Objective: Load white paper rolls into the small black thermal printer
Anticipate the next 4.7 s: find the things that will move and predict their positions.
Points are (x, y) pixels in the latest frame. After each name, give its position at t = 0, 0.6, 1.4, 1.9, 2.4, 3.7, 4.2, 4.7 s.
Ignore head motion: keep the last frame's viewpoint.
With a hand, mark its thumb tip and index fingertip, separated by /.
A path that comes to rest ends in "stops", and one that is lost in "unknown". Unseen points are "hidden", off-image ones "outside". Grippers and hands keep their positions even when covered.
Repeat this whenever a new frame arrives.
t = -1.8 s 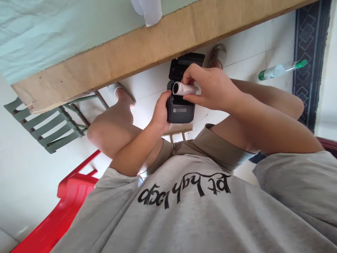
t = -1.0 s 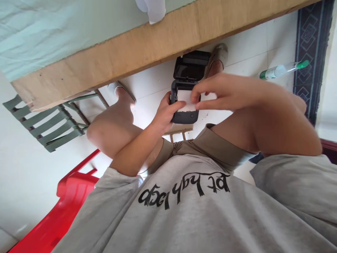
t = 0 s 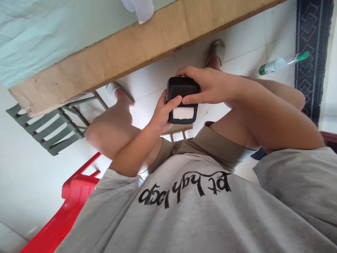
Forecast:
small black thermal printer: (183, 100) (180, 101) (183, 95) (181, 99) (179, 100) (177, 105) stops
white paper roll: (183, 112) (181, 112) (185, 108) (182, 108) (181, 95) hidden hidden hidden
white paper roll: (138, 8) (138, 8) (138, 8) (138, 8) (138, 8) (138, 8) outside (166, 57)
left hand: (182, 92)/(178, 90) (167, 82)/(176, 90) (161, 77)/(176, 87) (165, 81)/(175, 88) (167, 87)/(171, 93) (168, 91)/(174, 97) stops
right hand: (180, 101)/(173, 78) (177, 101)/(172, 79) (179, 89)/(172, 72) (183, 100)/(168, 79) (185, 73)/(181, 78) outside outside (162, 72)/(137, 22)

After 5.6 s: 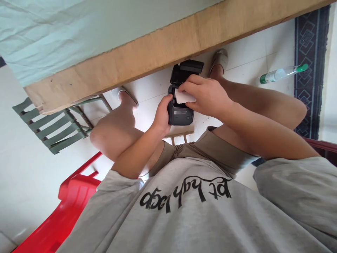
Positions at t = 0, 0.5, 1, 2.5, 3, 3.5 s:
small black thermal printer: (181, 109) (181, 107) (186, 105) (182, 98) (178, 108) (179, 110)
white paper roll: (184, 96) (181, 101) (187, 104) (184, 110) (181, 123) (181, 124)
left hand: (171, 90)/(174, 97) (177, 90)/(175, 98) (190, 108)/(179, 98) (179, 89)/(177, 92) (157, 100)/(170, 105) (161, 100)/(174, 103)
right hand: (190, 99)/(180, 91) (186, 104)/(182, 103) (211, 83)/(206, 61) (180, 90)/(180, 79) (182, 110)/(174, 81) (186, 121)/(176, 87)

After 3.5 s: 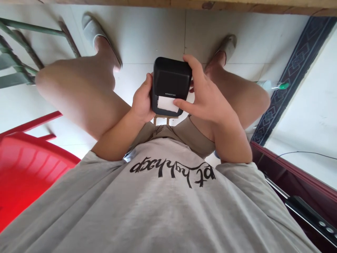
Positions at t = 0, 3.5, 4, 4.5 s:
small black thermal printer: (171, 86) (173, 95) stops
left hand: (152, 65)/(167, 77) (161, 75)/(169, 85) (159, 71)/(169, 85) (159, 70)/(171, 86)

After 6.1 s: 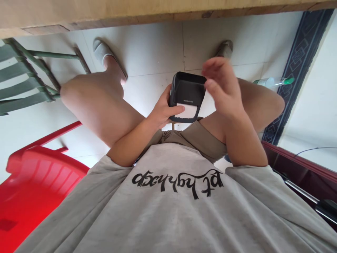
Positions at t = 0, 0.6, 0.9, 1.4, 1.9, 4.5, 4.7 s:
small black thermal printer: (187, 98) (183, 97) (183, 96) (181, 96) (183, 99) (175, 96) (177, 96)
white paper roll: (187, 111) (180, 112) (182, 109) (180, 110) (185, 98) hidden hidden
left hand: (187, 106)/(182, 89) (180, 88)/(178, 87) (166, 78)/(178, 86) (163, 75)/(175, 87) (172, 81)/(178, 90) (159, 76)/(175, 84) (159, 76)/(174, 84)

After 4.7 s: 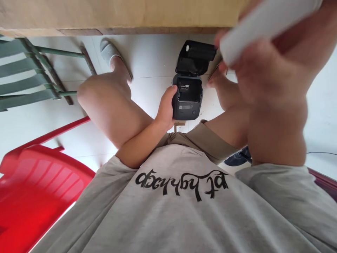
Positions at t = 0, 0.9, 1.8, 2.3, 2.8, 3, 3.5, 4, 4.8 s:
small black thermal printer: (187, 99) (193, 103) (198, 103) (196, 101) (198, 101) (198, 101) (193, 100) (190, 100) (192, 102)
white paper roll: hidden (197, 93) (199, 114) (196, 111) (197, 111) (198, 114) (190, 112) stops
left hand: (173, 79)/(185, 88) (193, 87)/(187, 93) (200, 109)/(191, 92) (197, 109)/(191, 91) (198, 110)/(191, 90) (198, 107)/(191, 90) (184, 84)/(190, 89) (172, 78)/(187, 88) (176, 82)/(183, 94)

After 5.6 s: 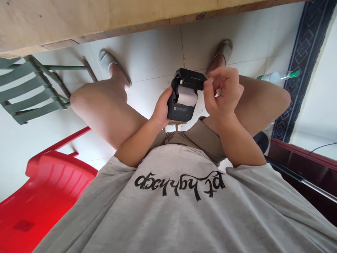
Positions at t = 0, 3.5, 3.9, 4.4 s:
white paper roll: hidden (259, 40) (199, 70) (181, 88)
left hand: (167, 80)/(180, 89) (166, 81)/(173, 90) stops
right hand: (202, 85)/(197, 79) (239, 65)/(247, 22) (197, 74)/(196, 54) (183, 88)/(181, 84)

